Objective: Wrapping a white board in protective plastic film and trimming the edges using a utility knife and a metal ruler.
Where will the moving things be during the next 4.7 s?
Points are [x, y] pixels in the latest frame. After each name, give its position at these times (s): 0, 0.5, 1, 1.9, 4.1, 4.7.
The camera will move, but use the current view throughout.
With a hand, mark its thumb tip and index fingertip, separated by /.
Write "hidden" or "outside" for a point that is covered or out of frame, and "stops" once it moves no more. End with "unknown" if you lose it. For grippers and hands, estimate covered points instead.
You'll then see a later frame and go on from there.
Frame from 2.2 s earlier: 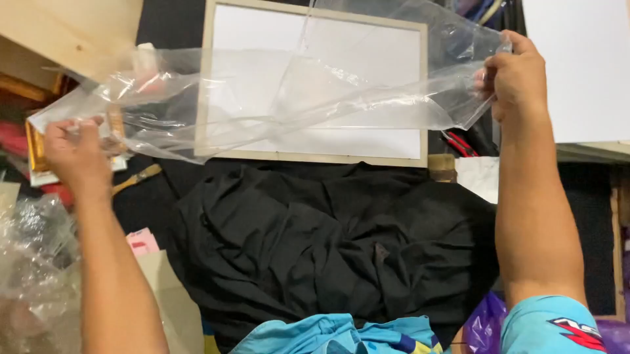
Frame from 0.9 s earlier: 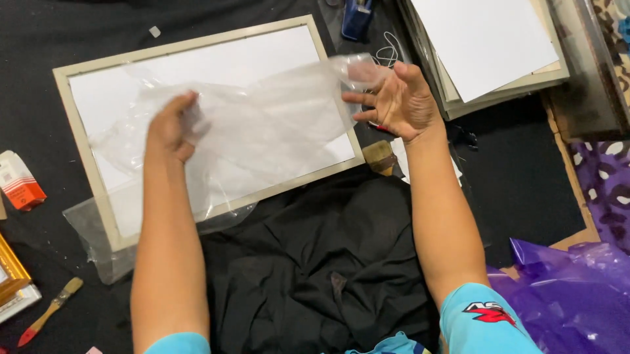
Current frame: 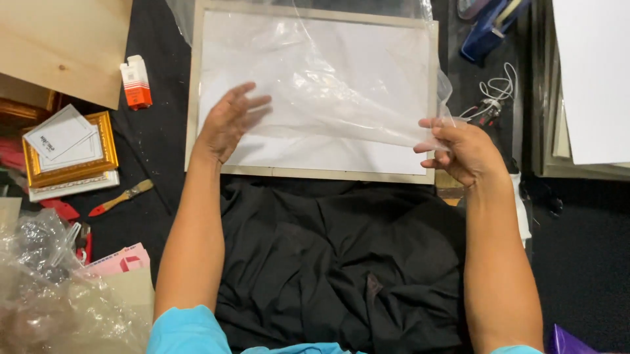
clear plastic film sheet: [315, 74] [280, 95] [260, 98] [235, 102] [107, 113] [195, 77]
left hand: [249, 96]/[252, 86] [214, 101]/[202, 95] [183, 99]/[179, 83] [161, 155]/[160, 153] [122, 247]/[122, 241] [229, 183]/[227, 179]
right hand: [435, 131]/[425, 123] [385, 168]/[386, 165] [351, 175]/[353, 179] [308, 137]/[322, 136] unknown

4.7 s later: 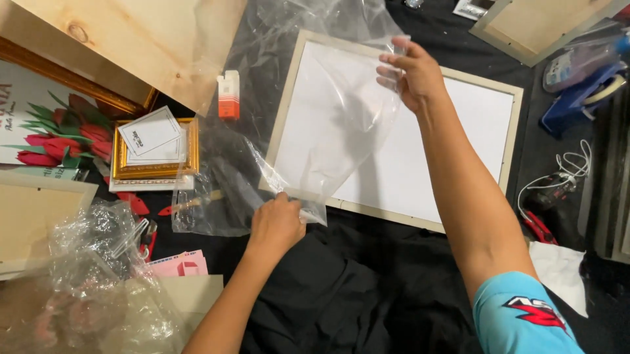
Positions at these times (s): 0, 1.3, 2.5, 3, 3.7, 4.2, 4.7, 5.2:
clear plastic film sheet: [290, 113] [340, 133] [322, 141] [324, 125] [336, 112] [333, 101] [332, 88] [335, 81]
left hand: [296, 218]/[294, 213] [254, 208]/[261, 201] [271, 220]/[242, 193] [278, 218]/[254, 192] [278, 214]/[259, 187] [278, 214]/[264, 186] [278, 213]/[266, 187] [278, 216]/[267, 190]
right hand: [394, 60]/[393, 39] [357, 235]/[369, 235] [384, 187]/[386, 187] [403, 113]/[404, 118] [432, 49]/[430, 46] [416, 15]/[417, 28] outside outside

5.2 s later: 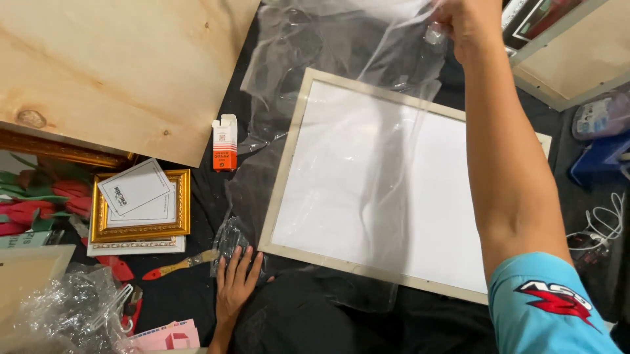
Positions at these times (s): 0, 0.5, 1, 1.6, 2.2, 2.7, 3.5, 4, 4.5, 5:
clear plastic film sheet: [335, 143] [324, 152] [327, 162] [322, 167] [332, 173] [326, 164] [346, 147] stops
left hand: [271, 282]/[259, 255] [268, 281]/[253, 253] [261, 276]/[237, 252] [252, 281]/[222, 261] [229, 263]/[210, 255] [270, 287]/[254, 263] [274, 286]/[252, 259] stops
right hand: [451, 11]/outside [437, 40]/[453, 28] [406, 164]/[420, 168] [402, 182]/[409, 185] [422, 199]/[422, 201] [430, 69]/[448, 52] [453, 12]/[447, 20] outside/[433, 5] outside outside

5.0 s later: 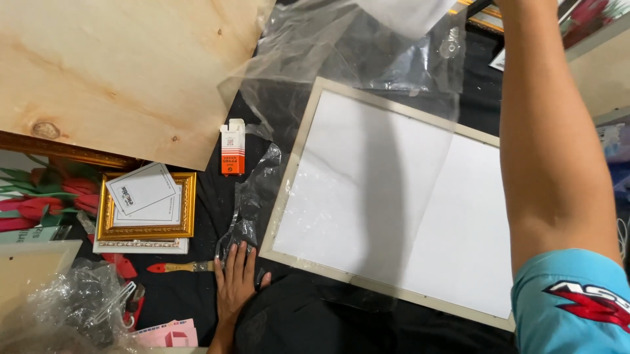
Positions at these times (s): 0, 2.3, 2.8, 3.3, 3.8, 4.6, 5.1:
clear plastic film sheet: [349, 148] [349, 150] [341, 153] [335, 182] stops
left hand: [270, 275]/[251, 250] [274, 271]/[254, 244] [275, 271]/[257, 245] [269, 272]/[262, 247] [286, 253]/[261, 221] [366, 288]/[348, 236] [367, 289]/[348, 237]

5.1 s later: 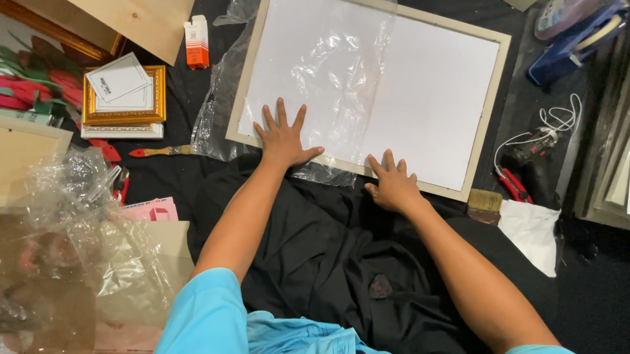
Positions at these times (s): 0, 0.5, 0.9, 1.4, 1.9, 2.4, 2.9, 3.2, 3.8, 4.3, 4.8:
yellowish transparent plastic film sheet: [123, 265] [123, 265] [123, 265] [123, 265] [123, 265] [123, 265] [123, 265] [123, 265] [123, 265] [123, 265] [97, 287]
left hand: [321, 150]/[302, 108] [323, 150]/[304, 107] [330, 151]/[311, 110] [329, 148]/[310, 109] [322, 144]/[301, 105] [318, 141]/[294, 103] [347, 86]/[329, 46] [381, 68]/[371, 27] [370, 75]/[360, 28] [212, 151]/[193, 139] [95, 212]/[90, 209]
right hand: [368, 184]/[373, 159] [365, 186]/[371, 160] [401, 169]/[413, 145] [424, 164]/[436, 140] [391, 146]/[401, 108] [350, 192]/[348, 162] [343, 197]/[340, 164] [338, 192]/[338, 161] [333, 187]/[333, 154] [326, 190]/[320, 155] [246, 179]/[236, 151]

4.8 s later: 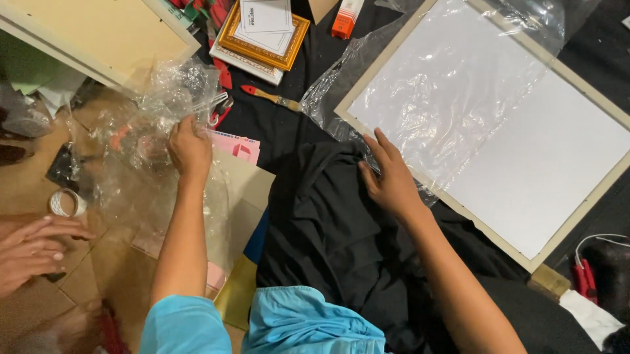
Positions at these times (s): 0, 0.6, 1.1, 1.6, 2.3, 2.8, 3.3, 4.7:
yellowish transparent plastic film sheet: [167, 192] [253, 106] [579, 149] [625, 241] [556, 178] [576, 192] [605, 194] outside
left hand: [199, 126]/[196, 121] [342, 123]/[293, 38] [340, 80]/[323, 63] [534, 154]/[532, 156] [482, 141]/[476, 140] [498, 153]/[491, 149] [519, 158]/[513, 158] [533, 150]/[545, 157]
right hand: [361, 164]/[366, 135] [348, 89]/[338, 90] outside outside [597, 232]/[599, 231] outside [624, 232]/outside outside

